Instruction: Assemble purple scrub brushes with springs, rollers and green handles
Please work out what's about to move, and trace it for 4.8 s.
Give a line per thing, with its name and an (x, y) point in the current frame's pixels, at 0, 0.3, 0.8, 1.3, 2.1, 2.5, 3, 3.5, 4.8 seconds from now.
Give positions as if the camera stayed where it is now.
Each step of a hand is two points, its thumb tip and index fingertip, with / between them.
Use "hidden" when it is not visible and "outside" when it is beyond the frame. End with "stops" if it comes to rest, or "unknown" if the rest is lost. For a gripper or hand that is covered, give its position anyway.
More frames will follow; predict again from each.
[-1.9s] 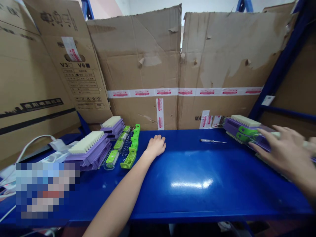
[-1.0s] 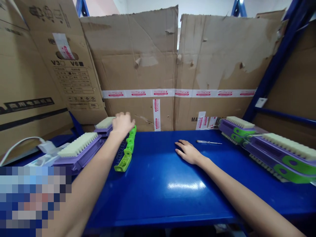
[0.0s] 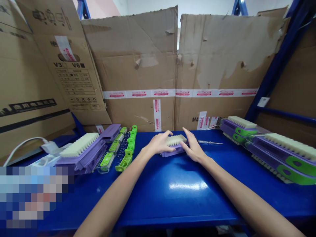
purple scrub brush body: (173, 144) (174, 144) (172, 144) (173, 144) (180, 145) (172, 142) (169, 144) (169, 142) (170, 141)
green U-shaped handle: (123, 163) (123, 163) (128, 158) (141, 149) (185, 130) (188, 140) (180, 142) (181, 142) hidden
left hand: (174, 148)/(172, 135) (168, 148)/(164, 135) (119, 172)/(127, 170) (143, 160)/(149, 163) (183, 142)/(186, 137) (176, 149)/(171, 134) (175, 152)/(169, 133) (170, 152)/(170, 132) (173, 148)/(175, 133)
right hand: (180, 143)/(181, 129) (178, 146)/(178, 132) (177, 146)/(178, 132) (177, 145)/(179, 132) (187, 129)/(188, 124) (190, 136)/(188, 133) (180, 139)/(181, 134) (180, 140)/(180, 133) (183, 136)/(182, 132)

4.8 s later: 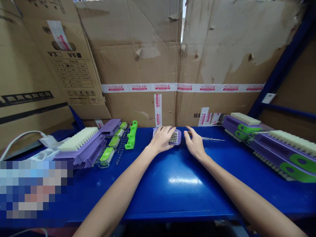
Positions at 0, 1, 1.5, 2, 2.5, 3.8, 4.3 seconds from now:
left hand: (174, 144)/(176, 129) (173, 138)/(178, 133) (177, 147)/(179, 132) (175, 144)/(170, 128) (169, 140)/(169, 131) (116, 149)/(108, 155) (109, 159)/(103, 164)
right hand: (185, 132)/(184, 127) (180, 132)/(179, 129) (184, 130)/(182, 127) (180, 137)/(181, 126) (176, 142)/(179, 127) (183, 141)/(186, 126) (183, 142)/(186, 126)

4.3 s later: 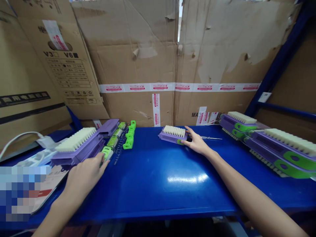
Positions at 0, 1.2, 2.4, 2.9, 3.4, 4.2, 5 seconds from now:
clear housing with white roller: (107, 154) (153, 137) (148, 133) stops
flat green slotted plate: (106, 151) (153, 135) (148, 131) (148, 131) (148, 131) (147, 131) hidden
left hand: (107, 159)/(101, 164) (150, 142)/(149, 136) (149, 133)/(146, 133) (147, 132)/(145, 133) (147, 133)/(147, 133) (146, 132)/(144, 133) (142, 132)/(144, 129)
right hand: (181, 141)/(184, 126) (185, 139)/(186, 125) (185, 136)/(180, 125) (183, 136)/(178, 127) stops

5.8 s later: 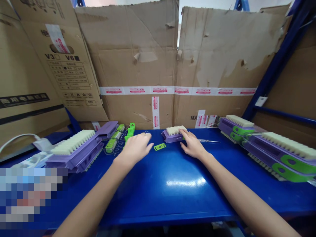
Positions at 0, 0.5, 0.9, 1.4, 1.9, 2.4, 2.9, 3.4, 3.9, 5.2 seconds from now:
flat green slotted plate: (159, 146) (159, 146) (159, 146) (162, 144) (168, 143) (169, 144) (169, 144) (169, 143) (166, 138) (166, 136)
metal coil spring: (117, 156) (117, 152) (157, 138) (174, 138) (176, 141) (177, 140) (177, 139) (177, 139) (180, 136) (180, 134)
left hand: (151, 144)/(149, 142) (113, 159)/(112, 160) (147, 145)/(141, 148) (163, 146)/(161, 142) (171, 140)/(172, 140) (174, 140)/(172, 139) (175, 140)/(172, 140) (173, 138)/(171, 139) (168, 140)/(168, 132) (170, 140)/(170, 129)
right hand: (182, 143)/(179, 130) (182, 143)/(178, 130) (172, 144)/(168, 131) (174, 137)/(171, 138) (176, 129)/(175, 137) (174, 134)/(175, 134) (174, 135)/(175, 134) (174, 135)/(176, 134) (169, 140)/(173, 137) (168, 138)/(170, 137)

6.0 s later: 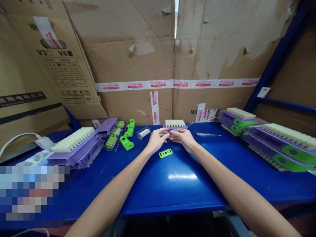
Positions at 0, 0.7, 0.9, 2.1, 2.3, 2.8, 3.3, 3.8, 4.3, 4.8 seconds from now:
flat green slotted plate: (165, 153) (164, 154) (164, 151) (164, 137) (164, 134) (166, 134) (165, 136) (167, 137) (166, 138) (169, 139)
metal coil spring: (183, 128) (186, 128) (186, 129) (182, 130) (180, 131) (179, 131) (177, 138) (179, 136) (177, 137) (178, 141)
left hand: (171, 135)/(170, 129) (170, 155)/(167, 149) (164, 144)/(168, 143) (169, 136)/(169, 132) (167, 137)/(168, 130) (165, 137)/(168, 127) (165, 135)/(168, 127) (167, 140)/(171, 129) (166, 141)/(170, 132) (171, 141)/(174, 132)
right hand: (170, 131)/(172, 133) (173, 129)/(172, 129) (173, 130)/(172, 130) (169, 133)/(169, 132) (167, 134)/(168, 132) (167, 135)/(168, 134) (167, 138)/(164, 132) (169, 137)/(167, 133) (167, 139)/(166, 135) (168, 139)/(171, 134)

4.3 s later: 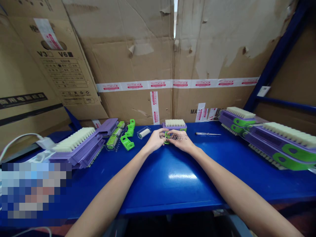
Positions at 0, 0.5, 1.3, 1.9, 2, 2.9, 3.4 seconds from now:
purple scrub brush body: (175, 124) (175, 124) (175, 124) (172, 127) (173, 127) (177, 132) (176, 125)
flat green slotted plate: (166, 138) (169, 139) (165, 135) (155, 130) (152, 129) (144, 123) (150, 122)
metal coil spring: (177, 137) (178, 140) (178, 129) (165, 126) (162, 123) (158, 123) (160, 125)
left hand: (166, 140)/(170, 131) (171, 141)/(174, 131) (169, 134)/(167, 127) (158, 124)/(154, 122) (154, 123)/(152, 121) (147, 121)/(146, 117) (155, 121)/(154, 117)
right hand: (167, 139)/(166, 135) (168, 139)/(171, 133) (168, 133)/(167, 130) (177, 132)/(178, 120) (176, 131)/(180, 122) (179, 140)/(179, 121) (178, 134)/(182, 113)

